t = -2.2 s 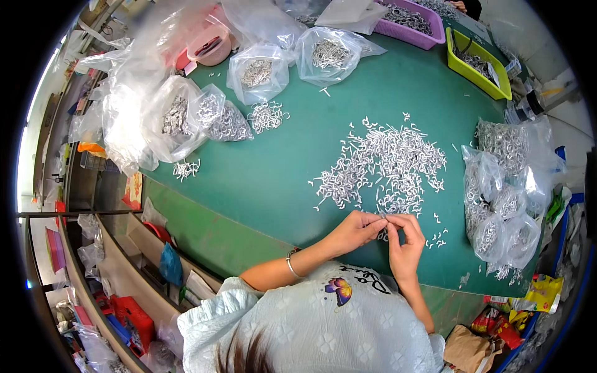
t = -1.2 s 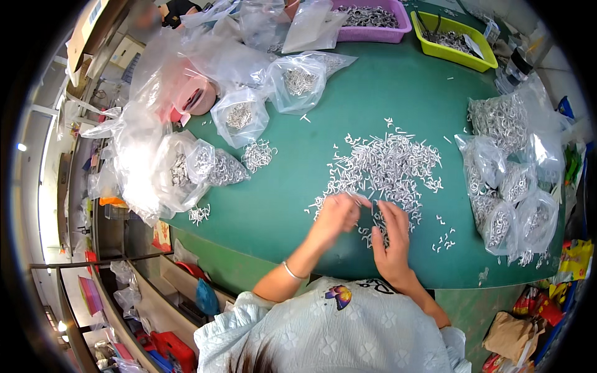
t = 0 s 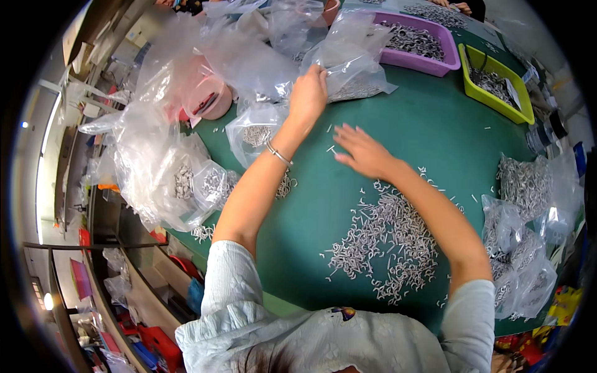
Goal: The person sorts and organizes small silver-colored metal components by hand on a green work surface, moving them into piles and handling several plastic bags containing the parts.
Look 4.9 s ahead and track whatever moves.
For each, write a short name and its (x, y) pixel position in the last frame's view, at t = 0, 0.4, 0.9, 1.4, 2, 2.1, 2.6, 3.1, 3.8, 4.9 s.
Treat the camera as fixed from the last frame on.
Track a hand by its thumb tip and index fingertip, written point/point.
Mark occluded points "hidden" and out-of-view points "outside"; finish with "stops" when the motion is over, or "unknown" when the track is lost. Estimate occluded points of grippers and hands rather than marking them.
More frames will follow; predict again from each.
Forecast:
open clear plastic bag of metal pins: (350, 75) (354, 79) (336, 98) stops
left hand: (322, 73)/(320, 74) (330, 81)/(330, 81) (352, 177)/(358, 170) (358, 173)/(366, 167) (356, 168)/(364, 163) stops
right hand: (339, 159)/(336, 137) (326, 167)/(322, 148) (460, 178)/(473, 168) (473, 170)/(495, 172) (484, 176)/(506, 170) (526, 186)/(549, 197) (567, 185)/(566, 184) (582, 214)/(577, 208) (556, 177)/(573, 175) (450, 212)/(468, 199)

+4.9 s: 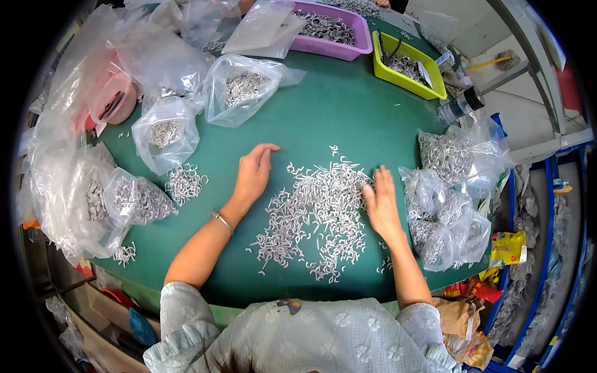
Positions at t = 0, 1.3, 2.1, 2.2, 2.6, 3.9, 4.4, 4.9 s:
right hand: (366, 185)/(382, 170) (393, 187)/(412, 179) (400, 171)/(414, 160) (405, 162)/(419, 156) (397, 184)/(403, 172) (408, 194)/(417, 178) (394, 170)/(411, 169) (367, 186)/(363, 168)

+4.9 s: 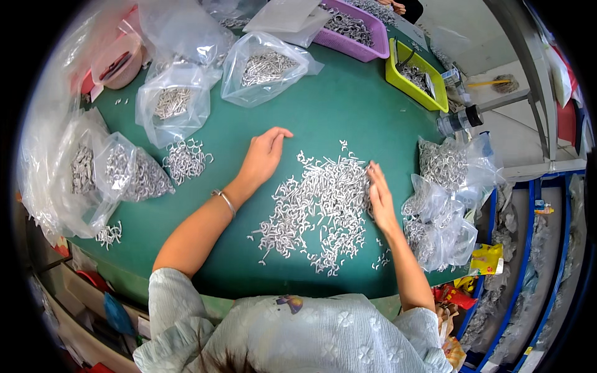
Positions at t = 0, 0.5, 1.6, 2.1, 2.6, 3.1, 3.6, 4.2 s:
large pile of small silver hooks: (322, 207) (325, 207) (301, 204) (301, 201) (307, 216) (299, 217) stops
handful of straight metal pins: hidden hidden hidden hidden (294, 313) (297, 310) (299, 302) (302, 300)
left hand: (282, 135)/(289, 137) (277, 139)/(285, 140) (269, 260)/(279, 256) (297, 293)/(308, 289) (301, 301)/(313, 298) (307, 300)/(319, 298) (305, 288)/(318, 285) (306, 282)/(324, 277)
right hand: (371, 184)/(366, 167) (394, 113)/(401, 107) (318, 216)/(336, 194) (334, 147)/(332, 132) (335, 234)/(352, 211) (305, 225)/(317, 197) (326, 256)/(330, 248) (332, 277)/(328, 270)

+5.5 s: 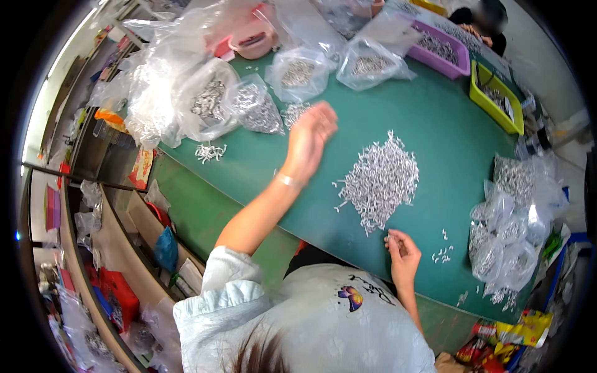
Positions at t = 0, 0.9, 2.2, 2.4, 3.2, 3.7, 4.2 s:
left hand: (319, 113)/(329, 105) (360, 218)/(370, 204) (365, 218)/(370, 214) (365, 218)/(369, 214) (374, 222)/(385, 229) (368, 228)/(373, 225) (383, 227)/(385, 220)
right hand: (389, 240)/(389, 233) (388, 239)/(391, 219) (414, 225)/(414, 219) (414, 216)/(414, 212) (393, 242)/(395, 239) (386, 258)/(387, 241) (412, 219)/(411, 214)

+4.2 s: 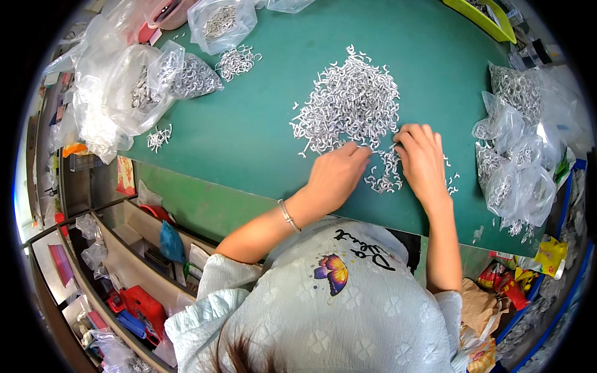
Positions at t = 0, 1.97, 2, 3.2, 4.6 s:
left hand: (368, 163)/(370, 154) (366, 195)/(375, 213) (366, 196)/(372, 215) (366, 181)/(367, 177) (354, 172)/(372, 175)
right hand: (403, 147)/(401, 141) (392, 203)/(393, 194) (397, 199)/(399, 188) (392, 186)/(398, 184) (359, 186)/(369, 181)

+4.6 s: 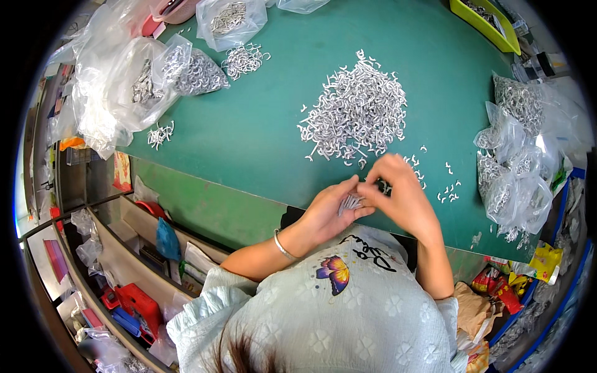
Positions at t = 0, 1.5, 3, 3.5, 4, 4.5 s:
handful of straight metal pins: (351, 202) (355, 200) (350, 214) (347, 199) (350, 203) (341, 214)
left hand: (360, 176)/(377, 179) (360, 173)/(378, 177) (361, 203)/(376, 193) (350, 173)/(368, 171) (355, 175)/(371, 175) (351, 187)/(366, 186)
right hand: (365, 190)/(375, 186) (375, 182)/(378, 176) (369, 156)/(372, 149) (365, 185)/(366, 181) (373, 148)/(373, 146) (346, 154)/(338, 140)

